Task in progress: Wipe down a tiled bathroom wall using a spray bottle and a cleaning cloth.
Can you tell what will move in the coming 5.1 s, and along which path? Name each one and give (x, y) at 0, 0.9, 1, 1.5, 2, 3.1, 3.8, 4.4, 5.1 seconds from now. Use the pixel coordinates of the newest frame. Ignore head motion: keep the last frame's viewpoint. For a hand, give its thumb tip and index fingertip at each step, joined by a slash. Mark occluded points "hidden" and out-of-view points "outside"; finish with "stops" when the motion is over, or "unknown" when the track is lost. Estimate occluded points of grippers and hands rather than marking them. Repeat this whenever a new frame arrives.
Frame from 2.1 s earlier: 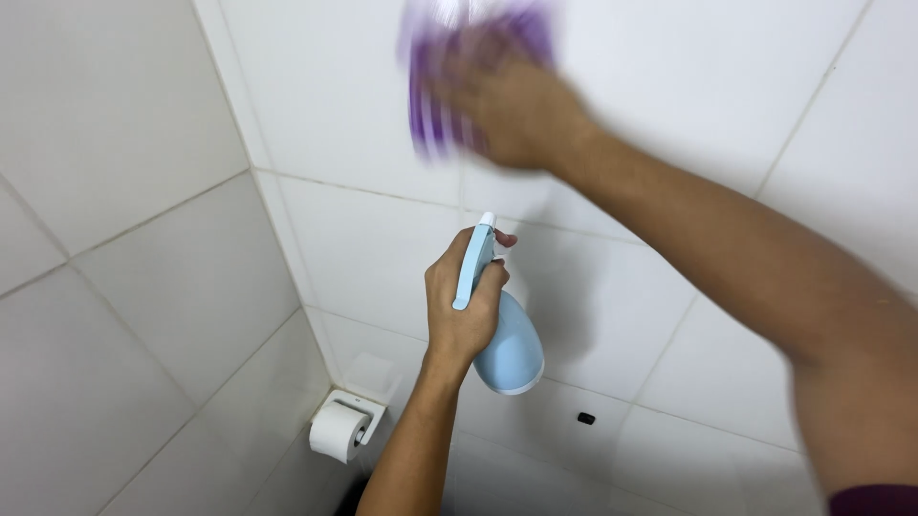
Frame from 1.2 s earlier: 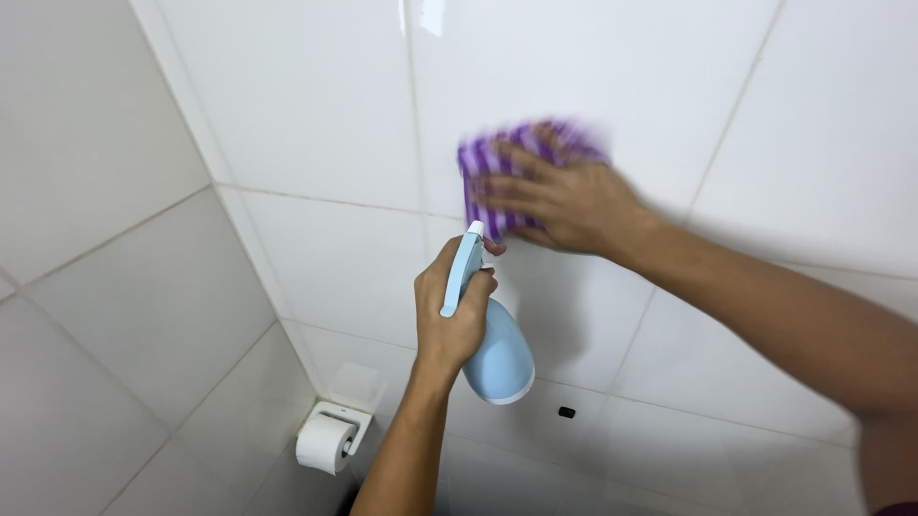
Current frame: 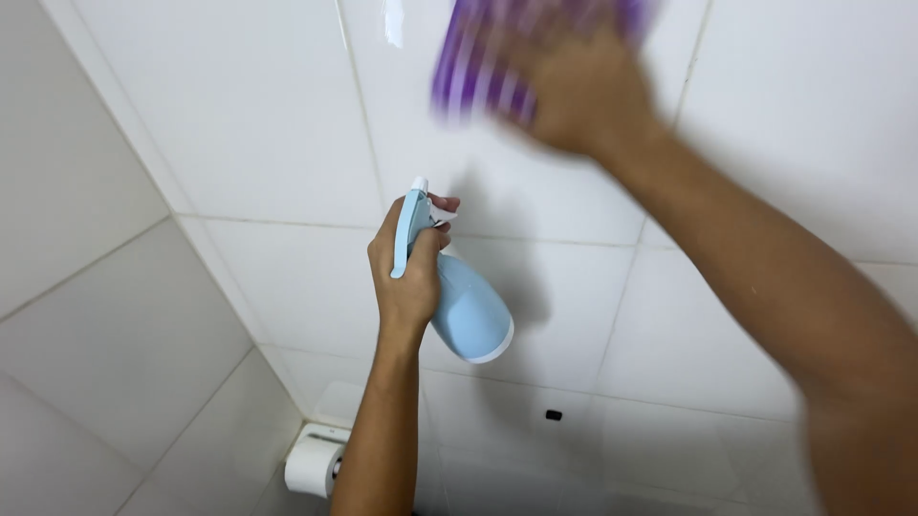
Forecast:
light blue spray bottle: (459, 297) (460, 317) (456, 320) (462, 322) (497, 326) (420, 287) (406, 274) (410, 277) (426, 284)
purple striped cleaning cloth: (524, 43) (433, 138) (444, 41) (600, 70) (597, 239) (499, 49) outside outside (371, 6)
left hand: (436, 239)/(448, 206) (427, 265)/(437, 232) (422, 263)/(435, 234) (430, 265)/(443, 233) (464, 262)/(478, 228) (396, 204)/(412, 195) (376, 213)/(388, 194) (385, 224)/(394, 204) (395, 234)/(403, 212)
right hand: (487, 171)/(456, 95) (446, 157)/(401, 120) (435, 127)/(401, 59) (539, 184)/(532, 109) (569, 283)/(555, 244) (491, 64)/(506, 14) (354, 55)/(341, 0) (318, 13)/(348, 1) (356, 92)/(329, 19)

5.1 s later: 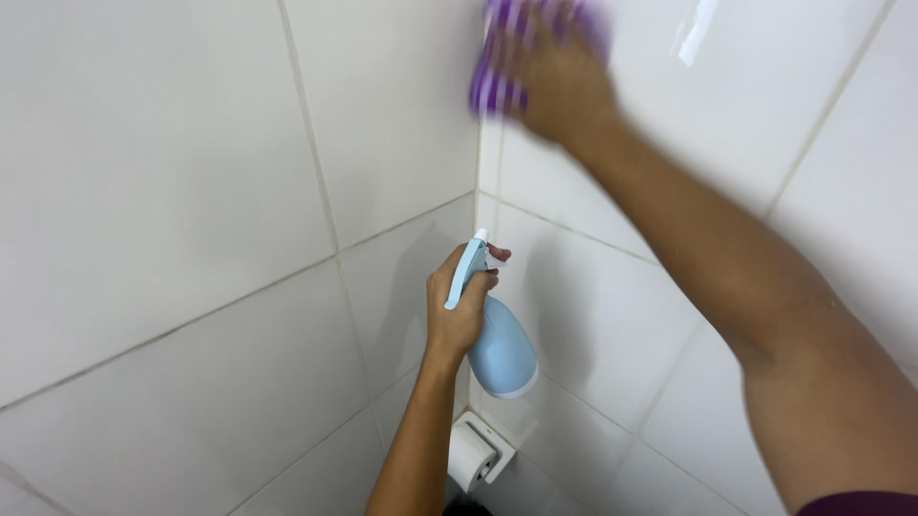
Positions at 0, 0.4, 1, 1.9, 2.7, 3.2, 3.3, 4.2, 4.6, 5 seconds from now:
light blue spray bottle: (498, 338) (517, 317) (521, 314) (498, 335) (509, 319) (552, 300) (553, 303) outside (677, 493) (715, 444)
purple striped cleaning cloth: (531, 46) (575, 220) (563, 208) (546, 191) (602, 146) (626, 331) (632, 376) outside outside outside
left hand: (483, 279)/(498, 258) (509, 243)/(520, 230) (522, 237)/(532, 237) (487, 282)/(498, 259) (504, 258)/(519, 236) (560, 228)/(571, 220) (569, 231)/(574, 229) (545, 482)/(564, 464) (715, 440)/(735, 413) (742, 374)/(752, 376)
right hand: (491, 126)/(486, 54) (554, 272)/(533, 236) unknown

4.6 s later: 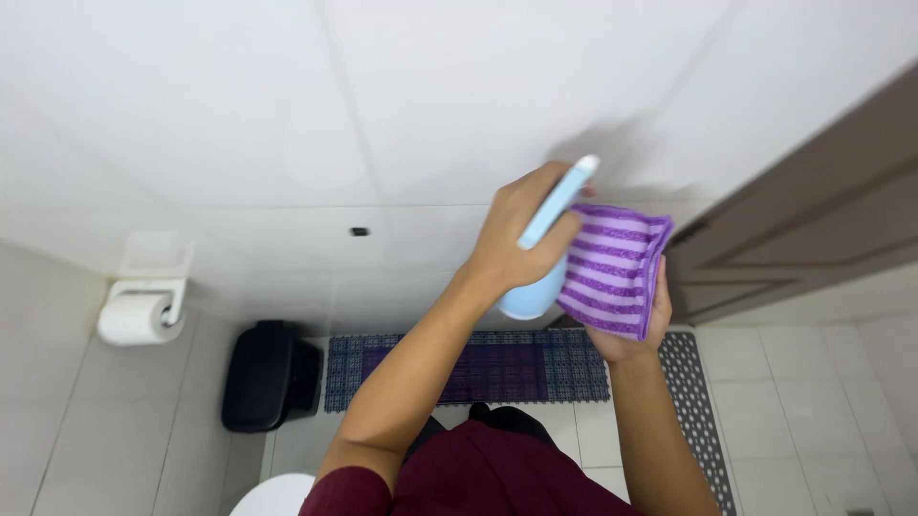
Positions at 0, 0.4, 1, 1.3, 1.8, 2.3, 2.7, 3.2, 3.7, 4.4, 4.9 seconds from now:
light blue spray bottle: (536, 272) (563, 213) (526, 230) (516, 232) (513, 236) (512, 243) (500, 246) (507, 246) (483, 213) (495, 255) (515, 320)
purple striped cleaning cloth: (612, 269) (731, 163) outside (627, 40) (615, 120) (622, 116) (735, 78) (777, 16) (780, 52) (609, 257) (586, 262)
left hand: (569, 212)/(583, 177) (589, 130)/(594, 130) (534, 166)/(541, 164) (521, 173)/(529, 170) (518, 185)/(533, 171) (521, 193)/(538, 181) (510, 194)/(527, 182) (516, 195)/(533, 183) (482, 161)/(502, 131) (500, 205)/(521, 177) (525, 267)/(547, 239)
right hand: (654, 257)/(611, 232) (737, 179)/(729, 138) (641, 20)/outside (599, 60)/(655, 18) (623, 130)/(674, 124) (635, 121)/(694, 114) (665, 78)/(738, 58) (684, 21)/outside (768, 54)/(814, 29) (667, 248)/(630, 220) (611, 264)/(591, 254)

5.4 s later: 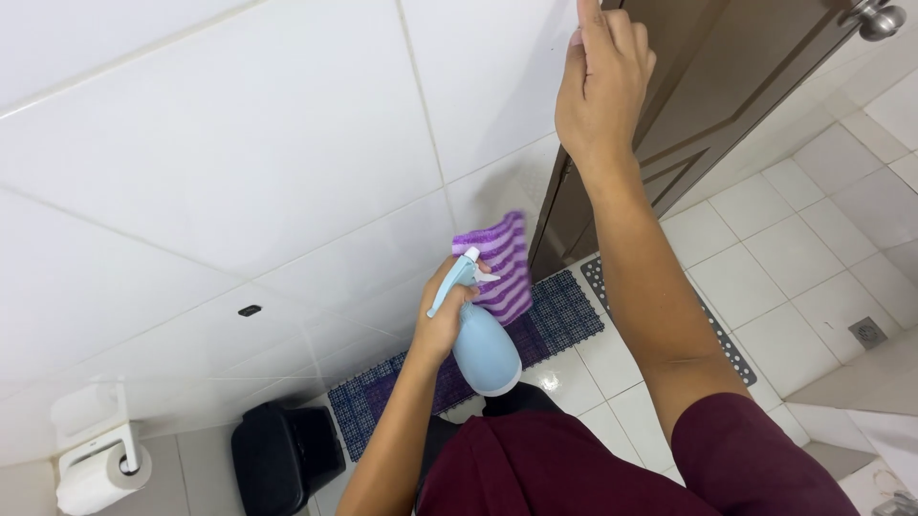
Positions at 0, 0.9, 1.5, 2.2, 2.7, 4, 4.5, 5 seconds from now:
light blue spray bottle: (483, 341) (477, 343) (477, 352) (478, 353) (479, 356) (483, 359) stops
purple striped cleaning cloth: (498, 267) (481, 266) (482, 274) (488, 277) (486, 280) (489, 283) stops
left hand: (469, 293)/(485, 273) (469, 297)/(483, 277) (471, 302)/(485, 286) (477, 307)/(494, 292) (477, 309)/(491, 294) (478, 314)/(492, 296) stops
right hand: (580, 41)/outside (566, 93)/(570, 34) (548, 119)/(539, 62) (556, 116)/(553, 58) (565, 128)/(550, 78) (556, 123)/(548, 85) (550, 53)/(630, 23) (624, 90)/(592, 109)

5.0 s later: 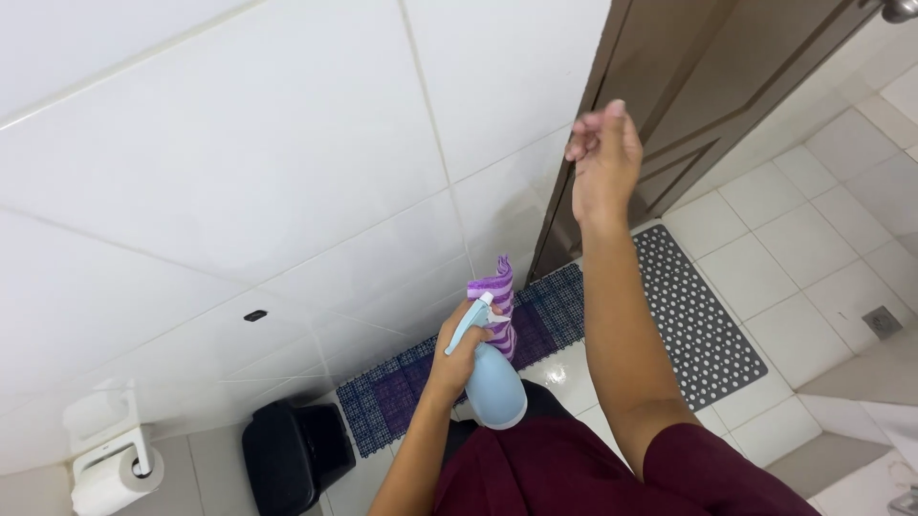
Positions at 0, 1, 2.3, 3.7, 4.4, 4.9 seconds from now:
light blue spray bottle: (492, 378) (501, 381) (504, 341) (472, 354) (468, 353) (458, 355)
purple striped cleaning cloth: (496, 302) (509, 305) (571, 111) (484, 71) (522, 213) (479, 252)
left hand: (485, 335)/(499, 314) (495, 337)/(512, 319) (496, 304)/(509, 247) (455, 324)/(475, 296) (454, 329)/(472, 293) (441, 331)/(457, 294)
right hand: (624, 105)/(592, 124) (578, 73)/(565, 139) (567, 145)/(581, 122) (486, 101)/(500, 82) (523, 197)/(513, 190) (488, 252)/(474, 223)

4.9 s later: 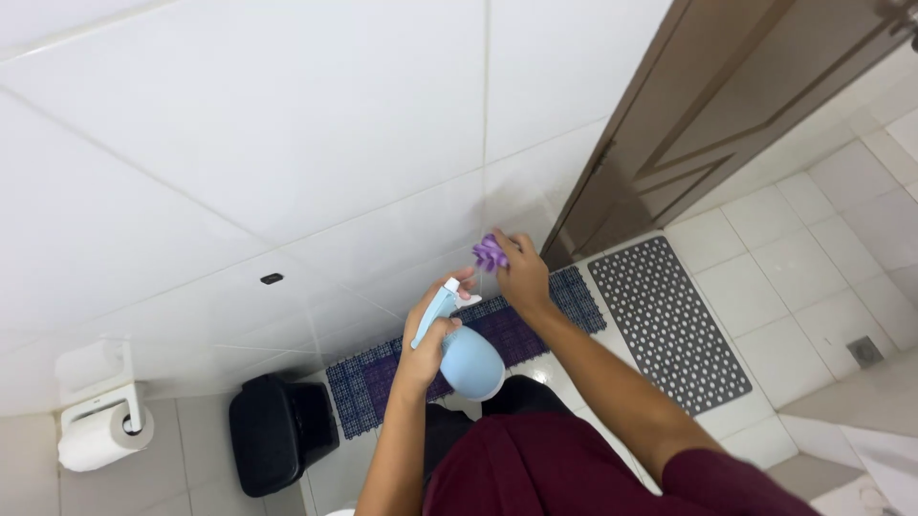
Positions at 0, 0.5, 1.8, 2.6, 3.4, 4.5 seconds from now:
light blue spray bottle: (466, 354) (483, 360) (521, 340) (447, 372) (426, 400) (467, 401)
purple striped cleaning cloth: (491, 254) outside (515, 234) (426, 288) (507, 230) (541, 262)
left hand: (452, 329)/(469, 293) (468, 331)/(489, 299) (508, 296)/(524, 252) (382, 347)/(375, 269) (422, 353)/(427, 329) (409, 372)/(425, 339)
right hand: (500, 254)/(489, 225) outside (560, 214)/(520, 215) (513, 277)/(503, 237) (543, 187)/(490, 193) (587, 200)/(556, 199)

